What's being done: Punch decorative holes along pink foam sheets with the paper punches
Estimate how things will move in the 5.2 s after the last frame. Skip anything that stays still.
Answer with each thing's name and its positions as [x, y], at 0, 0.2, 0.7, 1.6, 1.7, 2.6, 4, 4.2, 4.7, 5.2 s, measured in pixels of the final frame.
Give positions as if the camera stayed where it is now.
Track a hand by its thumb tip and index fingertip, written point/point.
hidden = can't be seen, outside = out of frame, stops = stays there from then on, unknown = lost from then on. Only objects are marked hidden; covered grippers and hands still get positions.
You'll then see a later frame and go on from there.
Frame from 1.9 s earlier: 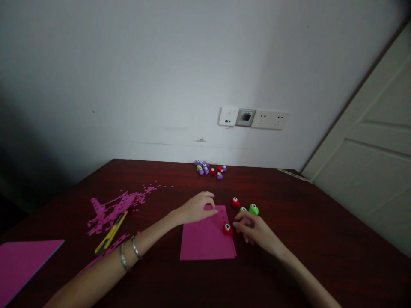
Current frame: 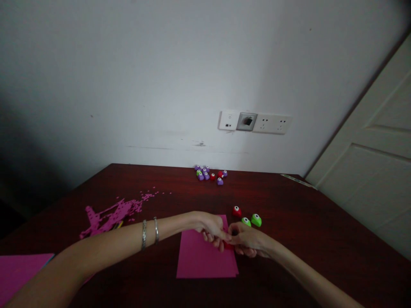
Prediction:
red paper punch: [229, 245] [228, 244] [228, 244] [228, 243] [228, 244] [235, 246] [259, 236] stops
left hand: [239, 244]/[223, 258] [239, 243]/[220, 255] [230, 238]/[221, 245] [220, 273]/[224, 228] unknown
right hand: [224, 239]/[230, 238] [224, 240]/[230, 238] [223, 236]/[230, 234] [230, 239]/[228, 233] [231, 244]/[228, 233] [237, 251]/[237, 248] [260, 243]/[262, 237] [262, 231]/[268, 235] [262, 227]/[274, 239] [269, 236]/[277, 246]

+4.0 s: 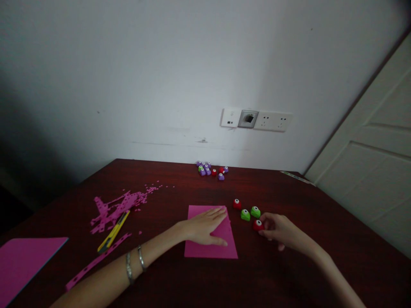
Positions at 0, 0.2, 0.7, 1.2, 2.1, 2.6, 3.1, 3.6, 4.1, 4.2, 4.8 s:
purple paper punch: [208, 172] [208, 172] [208, 172] [208, 172] [208, 169] [211, 188] [212, 188] [214, 192] [218, 196] [223, 196] [240, 227]
left hand: [226, 248]/[228, 212] [223, 223]/[222, 200] [196, 181]/[197, 176] [204, 175]/[200, 172] [210, 171]/[207, 169] [212, 193]/[209, 188] [212, 194]/[208, 190] [214, 198]/[211, 194] [217, 202]/[214, 196] [219, 203]/[215, 195] [213, 229]/[213, 211]
right hand: [259, 232]/[260, 227] [260, 220]/[266, 225] [261, 217]/[272, 229] [267, 227]/[275, 235] [266, 226]/[274, 234] [265, 225]/[276, 233] [225, 194]/[225, 197] [214, 194]/[216, 202] [219, 198]/[222, 204] [223, 198]/[225, 203] [241, 231]/[242, 232]

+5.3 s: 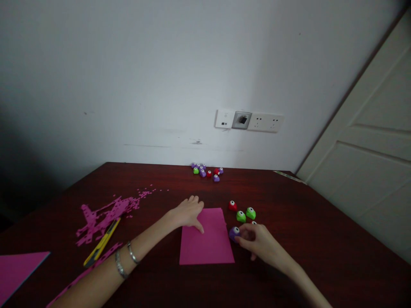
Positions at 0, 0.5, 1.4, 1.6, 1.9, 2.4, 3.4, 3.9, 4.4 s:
purple paper punch: [234, 234] [235, 231] [235, 230] [234, 231] [234, 232] [232, 233] [228, 237] stops
left hand: [205, 233]/[201, 211] [202, 222]/[204, 211] [201, 210]/[203, 207] [201, 210]/[202, 207] [201, 209]/[203, 207] [201, 208]/[202, 206] [201, 209]/[202, 207] [205, 213]/[205, 204] [217, 261]/[218, 216]
right hand: [236, 238]/[237, 241] [236, 236]/[238, 240] [235, 234]/[239, 239] [235, 234]/[239, 241] [234, 235]/[237, 241] [233, 237]/[235, 243] [231, 240]/[229, 244] [231, 242]/[229, 246] [231, 244]/[229, 241]

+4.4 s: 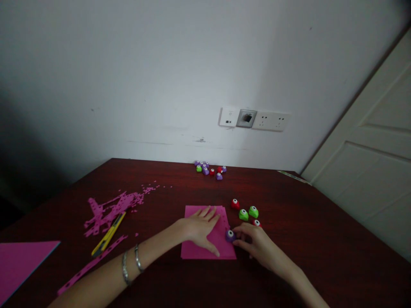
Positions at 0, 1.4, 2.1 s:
left hand: [219, 257]/[220, 214] [227, 213]/[221, 211] [237, 232]/[222, 239]
right hand: [233, 241]/[231, 238] [232, 224]/[238, 229] [227, 230]/[234, 232]

